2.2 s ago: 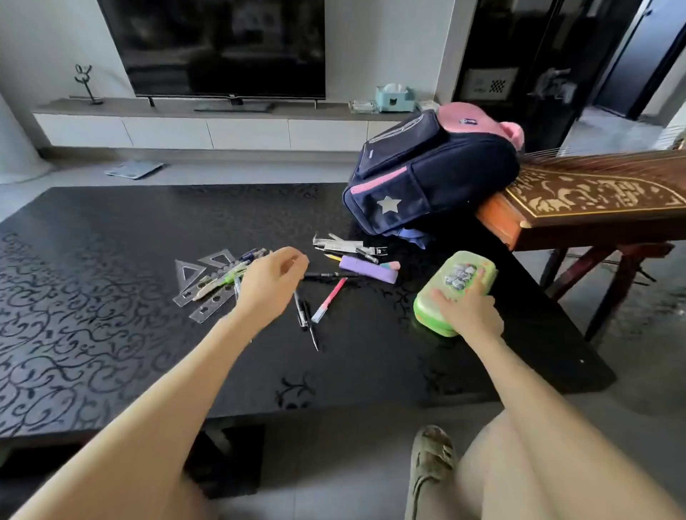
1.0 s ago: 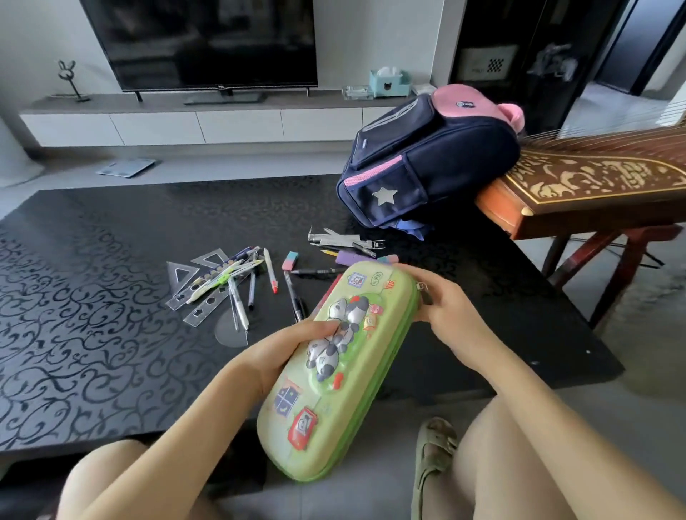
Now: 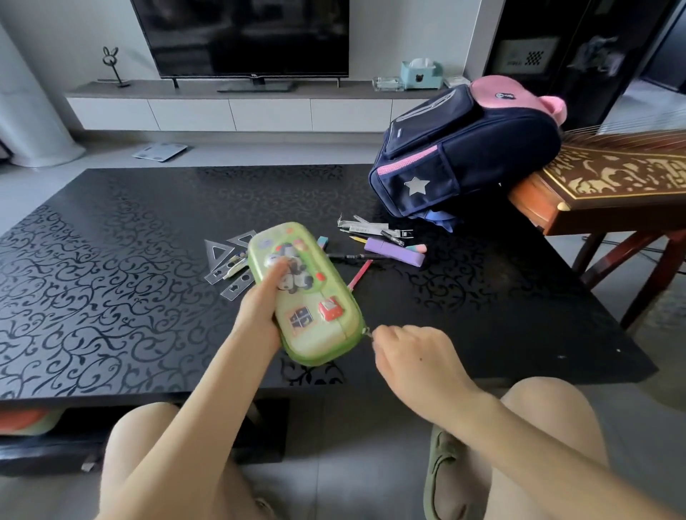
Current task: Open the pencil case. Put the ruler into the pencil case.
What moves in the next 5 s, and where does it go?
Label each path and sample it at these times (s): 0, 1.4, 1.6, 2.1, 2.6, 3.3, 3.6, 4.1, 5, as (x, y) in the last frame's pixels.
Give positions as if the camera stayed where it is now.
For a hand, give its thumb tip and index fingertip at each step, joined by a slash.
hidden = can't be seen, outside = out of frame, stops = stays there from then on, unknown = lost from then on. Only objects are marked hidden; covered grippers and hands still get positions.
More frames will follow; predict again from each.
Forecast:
green pencil case: (305, 293) (374, 341) (368, 331) (366, 325) (370, 321) (370, 321) (370, 321) (370, 321) (361, 321)
clear stencil ruler: (238, 285) (238, 285) (238, 285) (238, 285) (235, 292) (226, 338) (213, 318) (222, 257) (316, 294)
clear protractor: (265, 303) (265, 303) (265, 303) (265, 303) (260, 301) (256, 349) (255, 357) (269, 332) hidden
left hand: (297, 261)/(304, 273) (353, 363)/(359, 308) (345, 299)/(346, 290) (246, 289)/(249, 293) (224, 338)/(226, 321) (195, 415)/(217, 378) (193, 347)/(209, 338) (176, 259)/(184, 255) (268, 319)/(275, 319)
right hand: (381, 339)/(391, 354) (416, 332)/(446, 343) (412, 322)/(442, 291) (392, 272)/(401, 256) (243, 339)/(251, 303) (284, 410)/(262, 392) (282, 412)/(266, 399) (290, 321)/(276, 317) (406, 339)/(409, 340)

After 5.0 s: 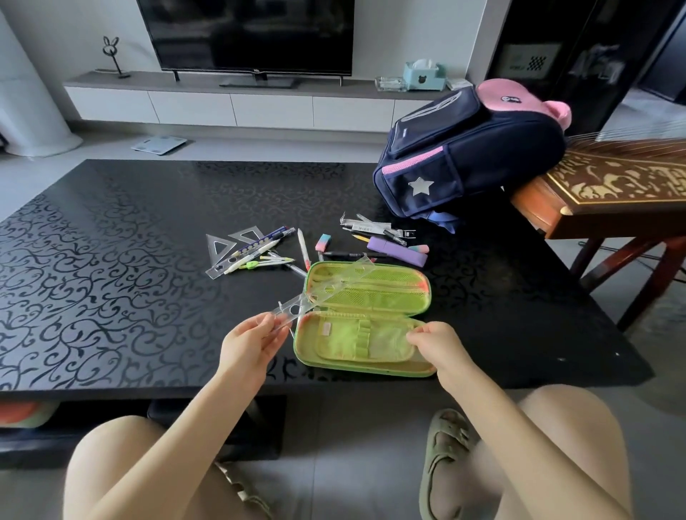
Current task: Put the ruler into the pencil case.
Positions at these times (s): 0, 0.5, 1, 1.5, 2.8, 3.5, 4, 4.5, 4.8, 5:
clear stencil ruler: (322, 292) (327, 321) (371, 355) stops
narrow clear set square: (248, 235) (248, 235) (248, 235) (248, 235) (242, 235) (261, 240) (278, 225) (384, 308) (407, 339) (404, 345)
clear straight ruler: (227, 264) (227, 264) (227, 264) (227, 264) (227, 264) (237, 269) (240, 254) (313, 276) (358, 319) (371, 322)
wide clear set square: (219, 248) (219, 248) (219, 248) (219, 248) (202, 254) (180, 266) stops
left hand: (272, 316)/(279, 315) (251, 315)/(259, 313) (322, 337)/(321, 327) (330, 302)/(320, 283) (197, 271)/(203, 262) (213, 285)/(215, 278) (204, 276)/(208, 273) (291, 316)/(285, 305) (330, 356)/(338, 317) (332, 349)/(344, 310)
right hand: (410, 338)/(413, 339) (409, 310)/(407, 312) (409, 296)/(409, 295) (377, 331)/(379, 325) (239, 232)/(254, 227) (264, 246)/(269, 230) (288, 222)/(285, 222) (385, 309)/(386, 308) (424, 344)/(418, 337) (424, 350)/(418, 341)

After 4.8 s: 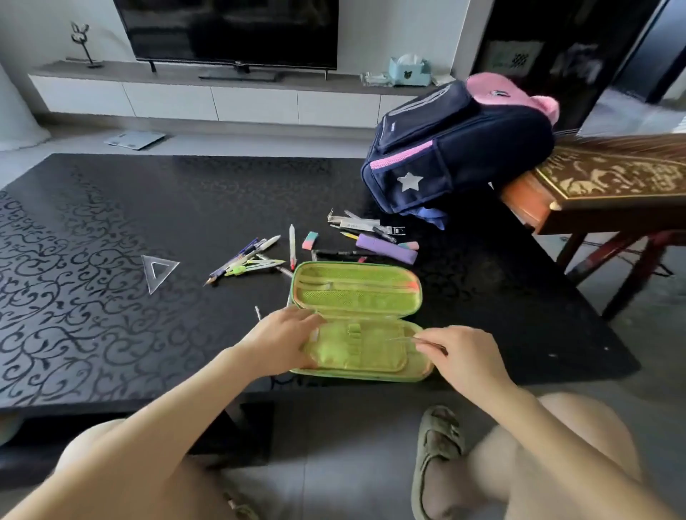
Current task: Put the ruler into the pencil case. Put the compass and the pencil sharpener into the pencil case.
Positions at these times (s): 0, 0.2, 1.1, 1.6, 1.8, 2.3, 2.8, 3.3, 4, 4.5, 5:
narrow clear set square: (399, 339) (396, 345) (362, 345) (362, 345) (362, 345) (362, 345) (362, 345) (362, 345) hidden hidden hidden
clear straight ruler: (348, 319) (362, 322) (371, 293) (365, 345) (354, 351) (345, 354) (345, 354) (345, 354) hidden hidden hidden
wide clear set square: (158, 271) (158, 271) (158, 271) (158, 271) (158, 271) (158, 271) (164, 294) (204, 371) hidden hidden hidden
left hand: (319, 359)/(327, 318) (321, 351)/(333, 310) (324, 298)/(325, 296) (329, 345)/(338, 343) (305, 330)/(307, 332) (248, 308)/(249, 304) (183, 320)/(169, 301) (178, 431)/(210, 392) (386, 349)/(366, 345) (256, 312)/(247, 323) (258, 317)/(249, 325)
right hand: (417, 344)/(410, 337) (417, 350)/(411, 342) (398, 322)/(409, 315) (398, 295)/(404, 295) (397, 291)/(404, 291) (396, 287)/(396, 287) (373, 296)/(374, 292) (378, 318)/(376, 315) (380, 292)/(385, 290) (423, 386)/(413, 381) (326, 286)/(349, 303)

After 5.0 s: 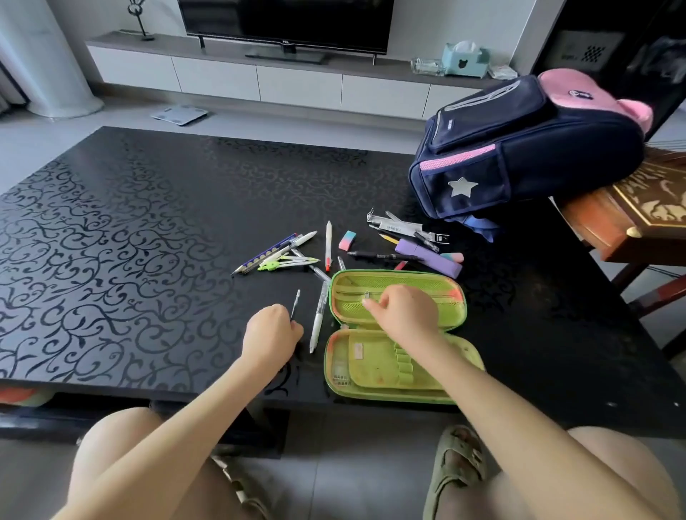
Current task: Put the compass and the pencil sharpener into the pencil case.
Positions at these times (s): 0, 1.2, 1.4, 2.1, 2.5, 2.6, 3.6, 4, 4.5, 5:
thin pen refill: (295, 307) (420, 273) (418, 273) (395, 297) hidden hidden hidden hidden hidden hidden
clear pencil lead box: (419, 234) (419, 234) (419, 234) (419, 234) (419, 234) (419, 234) (408, 229) (405, 235) (405, 249) (400, 298)
left hand: (288, 320)/(280, 330) (375, 288)/(369, 292) (370, 303)/(360, 301) (374, 298)/(369, 298) stops
right hand: (363, 297)/(386, 318) (428, 257)/(421, 266) (429, 255)/(433, 253) (406, 266)/(404, 276) (433, 271)/(442, 256) (440, 270)/(450, 257) (433, 238)/(434, 237) (421, 247)/(422, 237) (423, 253)/(426, 258) (403, 291)/(403, 297)

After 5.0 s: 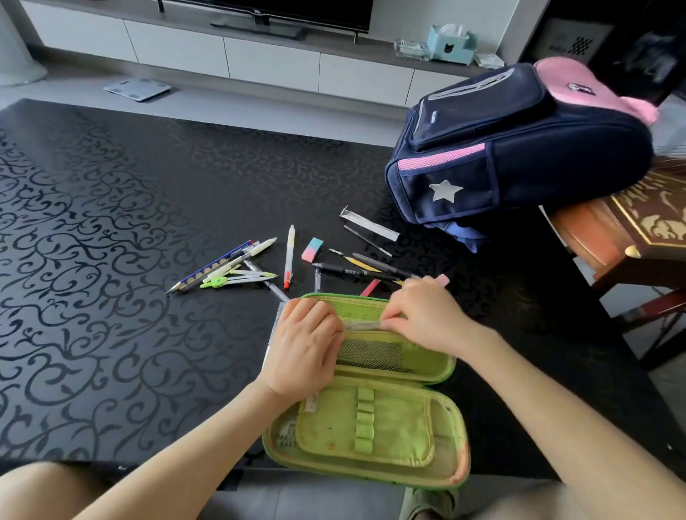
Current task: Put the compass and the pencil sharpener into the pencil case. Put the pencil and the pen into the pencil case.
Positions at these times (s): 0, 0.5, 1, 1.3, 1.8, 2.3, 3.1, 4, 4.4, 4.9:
clear lead box with flip cap: (370, 224) (370, 224) (359, 221) (367, 220) (378, 269) (381, 296) (370, 325) (366, 327) (366, 327) hidden
thin dark pen refill: (368, 240) (368, 240) (368, 240) (368, 240) (368, 240) (368, 240) (368, 240) (369, 210) (369, 196) hidden
left hand: (340, 328)/(336, 332) (339, 329)/(336, 334) (340, 330)/(338, 334) (338, 328)/(337, 333) (346, 309)/(338, 322) (330, 308)/(340, 311) (341, 300)/(341, 307) (339, 325)/(336, 321) (342, 296)/(343, 303) (343, 303)/(342, 304)
right hand: (374, 318)/(373, 325) (377, 286)/(362, 295) (374, 224)/(389, 219) (379, 240)/(384, 231) (389, 294)/(383, 287) (383, 323)/(385, 316) (412, 366)/(409, 357) (344, 252)/(350, 253) (371, 201)/(369, 204) (341, 333)/(347, 331)

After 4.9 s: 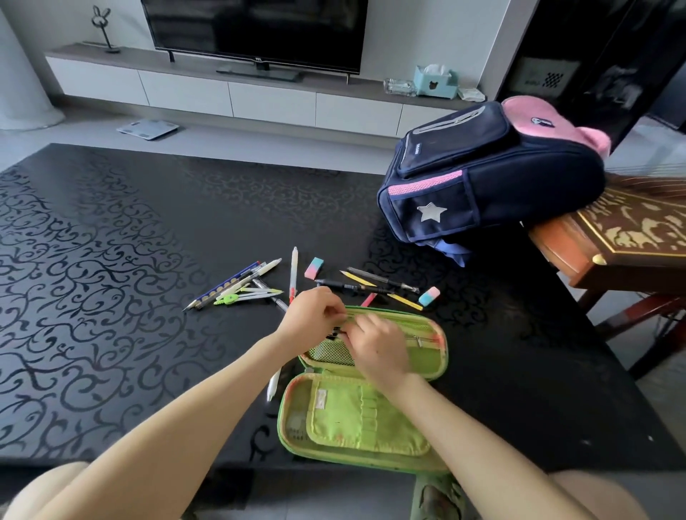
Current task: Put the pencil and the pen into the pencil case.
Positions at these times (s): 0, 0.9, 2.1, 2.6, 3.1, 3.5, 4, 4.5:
green pencil case: (364, 386) (369, 385) (375, 386) (371, 386) (365, 392) (356, 392) (353, 402) (357, 406)
green and silver compass: (248, 296) (256, 296) (382, 316) (387, 324) (395, 330) (386, 341) hidden hidden
left hand: (344, 313)/(342, 314) (234, 303)/(242, 301) (365, 334)/(361, 332) (350, 338)/(368, 325) (349, 337)/(369, 339) (361, 340)/(353, 341) (370, 338)/(368, 335) (353, 329)/(346, 339)
right hand: (342, 340)/(348, 338) (351, 329)/(347, 334) (410, 322)/(402, 326) (413, 317)/(411, 325) (420, 328)/(415, 335) (405, 335)/(401, 342) (391, 340)/(369, 351) (405, 346)/(395, 346)

